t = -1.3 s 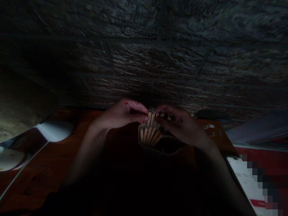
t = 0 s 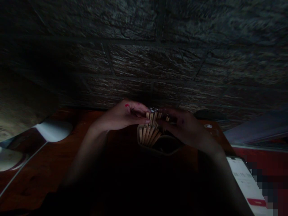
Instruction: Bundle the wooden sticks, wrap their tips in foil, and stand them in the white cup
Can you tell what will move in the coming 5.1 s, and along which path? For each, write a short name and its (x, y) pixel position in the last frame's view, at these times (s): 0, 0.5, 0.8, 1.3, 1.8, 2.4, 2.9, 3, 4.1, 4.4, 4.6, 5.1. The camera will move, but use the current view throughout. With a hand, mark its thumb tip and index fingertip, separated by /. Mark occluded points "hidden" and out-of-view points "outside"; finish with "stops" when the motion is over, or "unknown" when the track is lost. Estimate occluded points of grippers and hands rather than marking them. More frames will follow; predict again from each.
bundle of foil-tipped wooden sticks: hidden hidden hidden hidden hidden hidden hidden hidden (187, 130) (185, 131) (181, 130) (178, 127)
left hand: (149, 123)/(152, 117) (151, 122)/(153, 118) (150, 122)/(153, 118) (147, 121)/(150, 113) (144, 118)/(146, 110) (145, 119)/(147, 111) (145, 119)/(147, 111) (145, 118)/(147, 111) (138, 116)/(141, 106) (138, 110)/(140, 104) stops
right hand: (159, 121)/(154, 116) (158, 119)/(154, 116) (158, 120)/(155, 114) (165, 121)/(162, 116) (173, 116)/(167, 114) (173, 117)/(166, 112) (170, 122)/(167, 106) (171, 122)/(169, 103) (195, 137)/(196, 137) (191, 137)/(190, 137) (187, 135)/(186, 136) (185, 128)/(185, 131)

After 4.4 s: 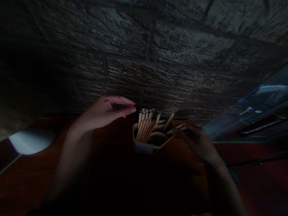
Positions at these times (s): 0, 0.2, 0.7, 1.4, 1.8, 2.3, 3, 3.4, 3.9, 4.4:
bundle of foil-tipped wooden sticks: (171, 126) (168, 126) (165, 124) (160, 120) stops
left hand: (136, 110)/(136, 106) (136, 110)/(136, 106) (135, 110)/(135, 105) (141, 102)/(139, 93) (146, 103)/(145, 93) (147, 100)/(148, 93) (150, 101)/(149, 95) (151, 99)/(149, 94) (171, 96)/(169, 90) (191, 107)/(188, 101)
right hand: (176, 130)/(175, 131) (173, 128)/(172, 130) (171, 123)/(171, 126) (161, 126)/(159, 122) (163, 123)/(162, 125) (162, 123)/(160, 123) (165, 124)/(163, 126) stops

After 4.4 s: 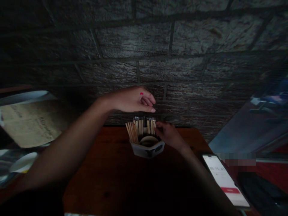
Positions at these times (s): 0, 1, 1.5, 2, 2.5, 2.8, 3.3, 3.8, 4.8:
left hand: (155, 112)/(157, 108) (150, 122)/(153, 121) (149, 122)/(154, 121) (150, 120)/(155, 121) (150, 121)/(154, 121) (152, 122)/(156, 122) (152, 122)/(155, 122) (148, 122)/(152, 122) (150, 124)/(154, 123)

